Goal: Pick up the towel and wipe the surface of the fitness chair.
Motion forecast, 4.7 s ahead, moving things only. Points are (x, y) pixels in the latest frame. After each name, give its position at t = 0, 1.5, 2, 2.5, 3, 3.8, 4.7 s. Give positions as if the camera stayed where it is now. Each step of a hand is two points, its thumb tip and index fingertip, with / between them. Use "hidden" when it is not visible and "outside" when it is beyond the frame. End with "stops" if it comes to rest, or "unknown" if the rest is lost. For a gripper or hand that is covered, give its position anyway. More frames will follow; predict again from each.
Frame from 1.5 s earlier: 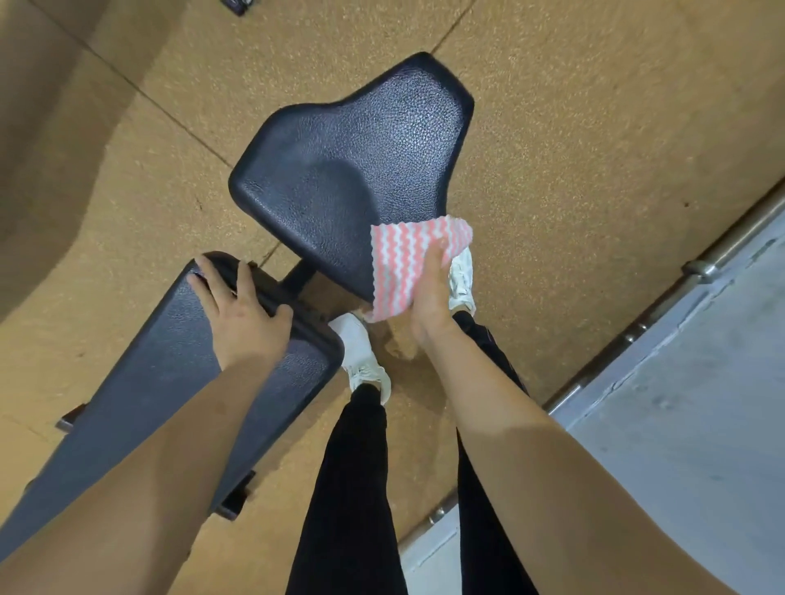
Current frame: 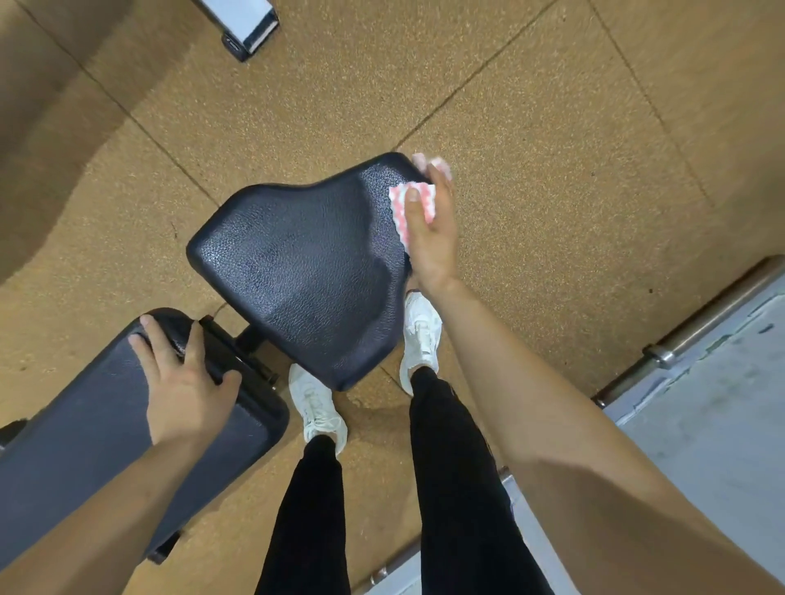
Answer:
pink and white zigzag towel: (413, 205) (260, 217) (209, 252) (207, 205) (221, 190) (201, 223) (237, 280)
left hand: (228, 374)/(195, 328) (236, 364)/(185, 322) (235, 363)/(184, 323) (188, 207)/(171, 174) (209, 217)/(219, 208) (243, 266)/(246, 273) (263, 288)/(211, 291)
right hand: (406, 193)/(425, 169) (228, 226)/(238, 173) (188, 285)/(173, 234) (245, 222)/(231, 190) (263, 210)/(253, 183) (276, 198)/(272, 201) (313, 204)/(324, 175)

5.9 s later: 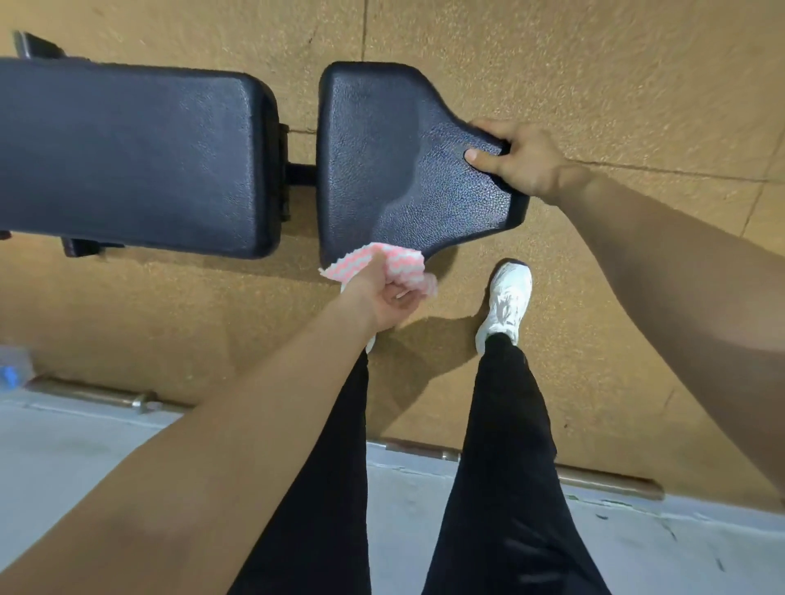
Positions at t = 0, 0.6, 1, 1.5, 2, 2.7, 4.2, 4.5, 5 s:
pink and white zigzag towel: (386, 265) (476, 229) (509, 222) (497, 224) (531, 192) (705, 213) hidden outside outside
left hand: (395, 262)/(407, 267) (490, 223)/(502, 226) (504, 211)/(522, 219) (489, 230)/(497, 239) (529, 223)/(537, 227) (655, 216)/(635, 170) unknown
right hand: (459, 154)/(467, 130) (513, 160)/(499, 144) (560, 176)/(546, 169) (517, 226)/(526, 211) (538, 169)/(543, 156) (758, 227)/(743, 168) unknown

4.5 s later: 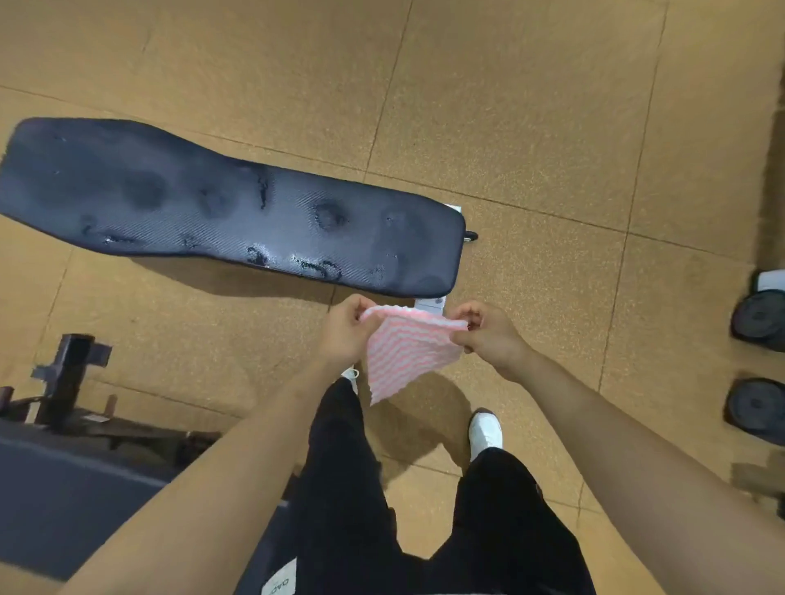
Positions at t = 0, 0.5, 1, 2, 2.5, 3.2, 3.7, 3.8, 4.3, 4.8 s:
pink and white zigzag towel: (408, 346) (392, 268) (403, 251) (428, 215) (429, 252) (383, 256) (311, 246) (306, 245) (274, 237) (223, 228)
left hand: (381, 315)/(377, 316) (367, 251)/(370, 251) (348, 279)/(348, 261) (345, 292)/(346, 274) (350, 294)/(349, 273) (317, 291)/(324, 272) (261, 272)/(268, 248) (264, 268)/(269, 244) (181, 275)/(164, 242) (163, 268)/(158, 239)
right hand: (456, 340)/(452, 324) (431, 269)/(422, 264) (384, 267)/(392, 240) (399, 222)/(414, 198) (411, 265)/(435, 239) (351, 264)/(376, 240) (283, 255)/(303, 229) (280, 256)/(299, 228) (243, 252)/(261, 224) (193, 244)/(209, 215)

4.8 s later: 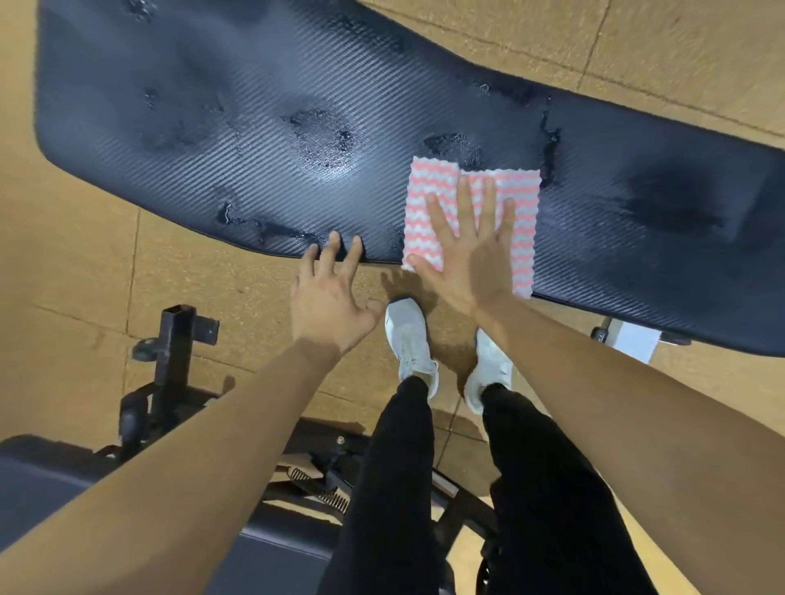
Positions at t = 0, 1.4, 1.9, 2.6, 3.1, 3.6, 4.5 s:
pink and white zigzag towel: (471, 226) (320, 192) (211, 170) (108, 130) (80, 97) (87, 6) (325, 40)
left hand: (373, 299)/(351, 240) (366, 221)/(346, 172) (259, 193)/(231, 148) (164, 136)/(126, 99) (119, 106)/(67, 62) (131, 23)/outside (374, 78)/(374, 11)
right hand: (414, 253)/(438, 194) (402, 252)/(435, 212) (302, 213)/(365, 170) (195, 211)/(224, 151) (184, 209)/(209, 156) (215, 209)/(243, 164) (399, 230)/(446, 201)

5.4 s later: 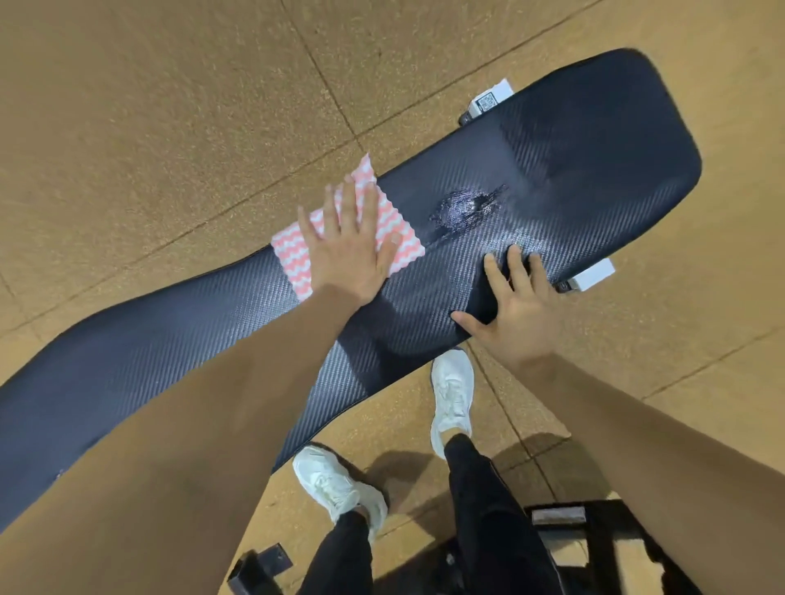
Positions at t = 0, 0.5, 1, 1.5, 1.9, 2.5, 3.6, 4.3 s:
pink and white zigzag towel: (347, 233) (444, 176) (517, 136) (576, 110) (639, 97) (609, 127) (294, 330) (158, 420)
left hand: (392, 229)/(363, 185) (489, 182)/(462, 132) (573, 146)/(544, 94) (637, 112)/(607, 63) (696, 101)/(672, 48) (609, 166)/(576, 131) (307, 372)/(267, 349) (178, 459)/(136, 446)
right hand: (457, 310)/(495, 257) (551, 237)/(604, 185) (577, 241)/(607, 185) (641, 239)/(630, 218) (743, 105)/(718, 105) (607, 144)/(601, 95) (301, 353)/(272, 313) (174, 440)/(140, 410)

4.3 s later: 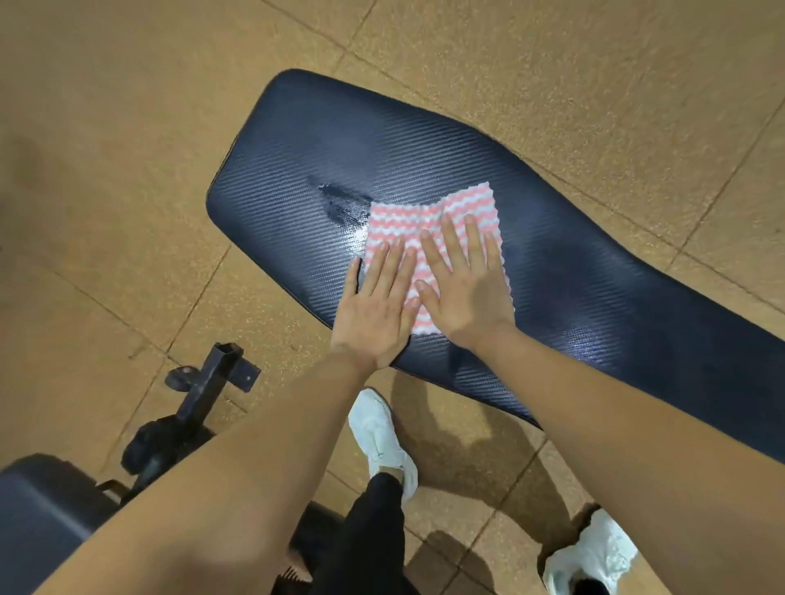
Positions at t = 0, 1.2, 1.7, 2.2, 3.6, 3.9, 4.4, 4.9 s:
pink and white zigzag towel: (435, 255) (269, 161) (387, 241) (332, 204) (274, 111) (335, 111) (418, 138) (530, 205)
left hand: (411, 293)/(402, 248) (219, 230)/(191, 192) (224, 225)/(194, 191) (233, 231)/(200, 196) (231, 221)/(204, 192) (272, 207)/(229, 163) (290, 219)/(259, 169) (432, 286)/(387, 199)
right hand: (423, 278)/(431, 232) (226, 199)/(244, 136) (360, 258)/(390, 215) (299, 231)/(318, 182) (251, 87)/(295, 98) (324, 86)/(354, 99) (417, 110)/(442, 119) (542, 186)/(554, 207)

